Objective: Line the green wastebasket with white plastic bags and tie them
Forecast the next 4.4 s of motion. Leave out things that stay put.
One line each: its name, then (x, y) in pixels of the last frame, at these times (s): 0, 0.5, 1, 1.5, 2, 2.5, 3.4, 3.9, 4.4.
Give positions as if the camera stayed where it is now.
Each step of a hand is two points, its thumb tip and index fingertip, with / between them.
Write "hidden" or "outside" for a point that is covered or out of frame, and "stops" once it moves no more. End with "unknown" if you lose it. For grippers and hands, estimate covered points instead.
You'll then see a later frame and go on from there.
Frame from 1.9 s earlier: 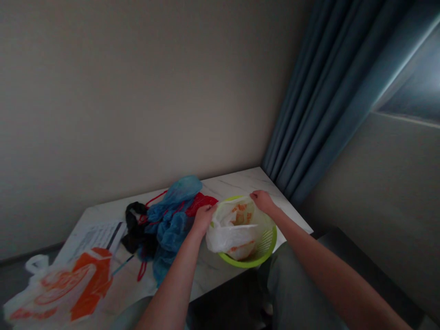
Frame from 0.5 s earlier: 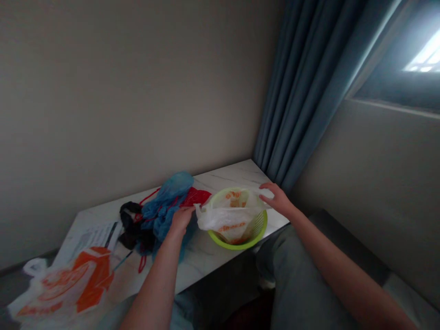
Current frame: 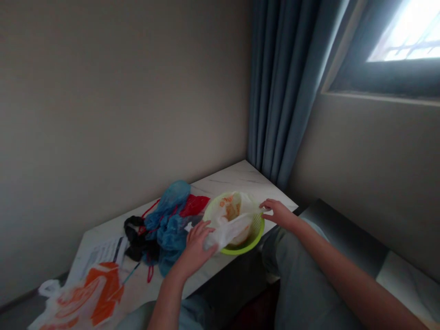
white plastic bag with orange print: (232, 223) (233, 218) (229, 211) (227, 211) stops
green wastebasket: (234, 225) (234, 225) (234, 225) (234, 225) (224, 211) (224, 213) (220, 217) (225, 214) (226, 215)
left hand: (215, 246)/(216, 230) (219, 243)/(220, 227) (202, 232)/(207, 228) (215, 238)/(210, 228) (211, 236)/(212, 241) (210, 237)/(212, 240) (199, 221)/(203, 224) (206, 224)/(207, 225) (209, 226)/(208, 229)
right hand: (262, 216)/(259, 209) (263, 208)/(263, 208) (257, 221)/(259, 220) (257, 218)/(257, 220) (251, 226)/(251, 229) (256, 227)/(255, 229) (251, 209)/(253, 217) (250, 187)/(247, 192) unknown

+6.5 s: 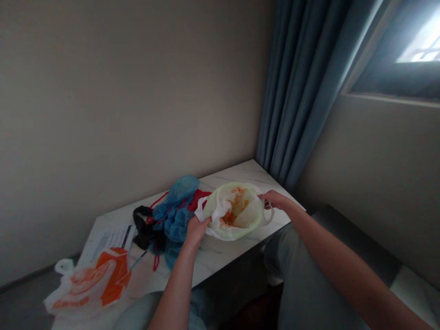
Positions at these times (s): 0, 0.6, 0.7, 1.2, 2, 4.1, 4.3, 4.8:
left hand: (212, 217)/(209, 211) (218, 229)/(218, 239) (208, 219)/(213, 234) (209, 209)/(216, 210) (210, 212)/(208, 209) (222, 233)/(221, 226) (223, 236)/(223, 225) (222, 231)/(220, 216)
right hand: (255, 197)/(263, 202) (253, 190)/(256, 191) (257, 186)/(257, 188) (262, 205)/(266, 208) (258, 208)/(267, 212) (249, 184)/(251, 186) (247, 180)/(248, 180) (245, 177)/(244, 178)

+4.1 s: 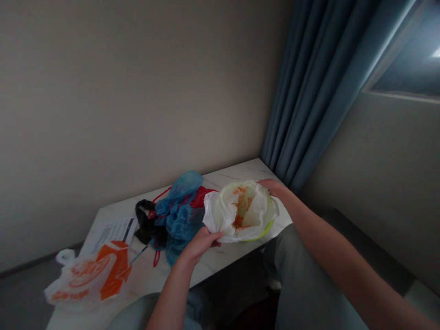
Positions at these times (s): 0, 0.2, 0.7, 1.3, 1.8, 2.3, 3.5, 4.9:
white plastic bag with orange print: (239, 212) (240, 211) (239, 208) (243, 208) (245, 203) (244, 202) (242, 216) (239, 213)
left hand: (225, 234)/(225, 227) (226, 237)/(227, 225) (226, 232)/(224, 216) (214, 206)/(211, 204) (197, 202)/(199, 206) (196, 198)/(198, 198) (239, 211)/(243, 205) (234, 207)/(234, 206)
right hand: (254, 184)/(256, 185) (253, 179)/(254, 180) (252, 176)/(251, 178) (272, 203)/(275, 206) (298, 184)/(299, 186) (286, 183)/(293, 176) (239, 209)/(236, 214) (243, 215)/(239, 200)

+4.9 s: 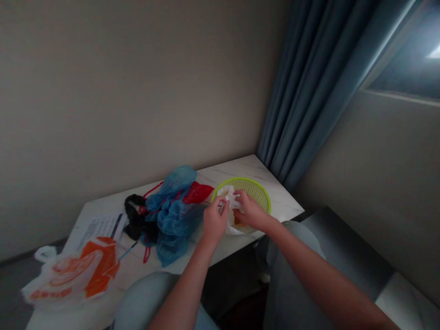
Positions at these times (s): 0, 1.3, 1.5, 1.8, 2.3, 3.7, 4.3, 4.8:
left hand: (228, 204)/(228, 203) (224, 208)/(227, 205) (226, 207)/(230, 206) (229, 209)/(231, 207) (209, 199)/(207, 197) (230, 203)/(234, 202) (224, 222)/(223, 216) (221, 215)/(221, 213)
right hand: (236, 212)/(232, 197) (232, 211)/(230, 203) (233, 210)/(234, 204) (234, 208)/(233, 207) (246, 200)/(245, 203) (236, 207)/(237, 212) (245, 197)/(243, 198) (243, 198)/(244, 205)

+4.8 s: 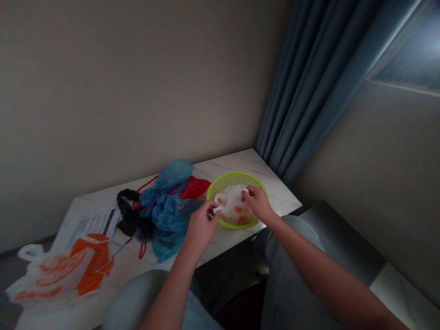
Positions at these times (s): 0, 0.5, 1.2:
white plastic bag with orange print: (233, 204) (232, 202) (229, 196)
left hand: (220, 211)/(220, 209) (224, 201)/(224, 199) (223, 206)/(227, 195)
right hand: (243, 192)/(243, 200) (231, 206)/(232, 209) (233, 203)/(230, 199)

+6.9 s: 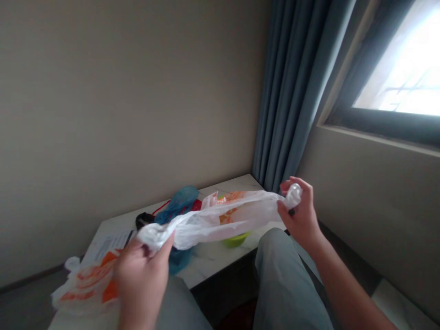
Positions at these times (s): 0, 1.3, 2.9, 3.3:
white plastic bag with orange print: (223, 217) (235, 217) (231, 217) (231, 216)
left hand: (172, 233)/(164, 234) (222, 216)/(225, 208) (214, 203)/(215, 204) (214, 216)/(212, 208)
right hand: (281, 203)/(292, 179) (258, 212)/(257, 214) (252, 203)/(249, 205) (252, 211)/(249, 204)

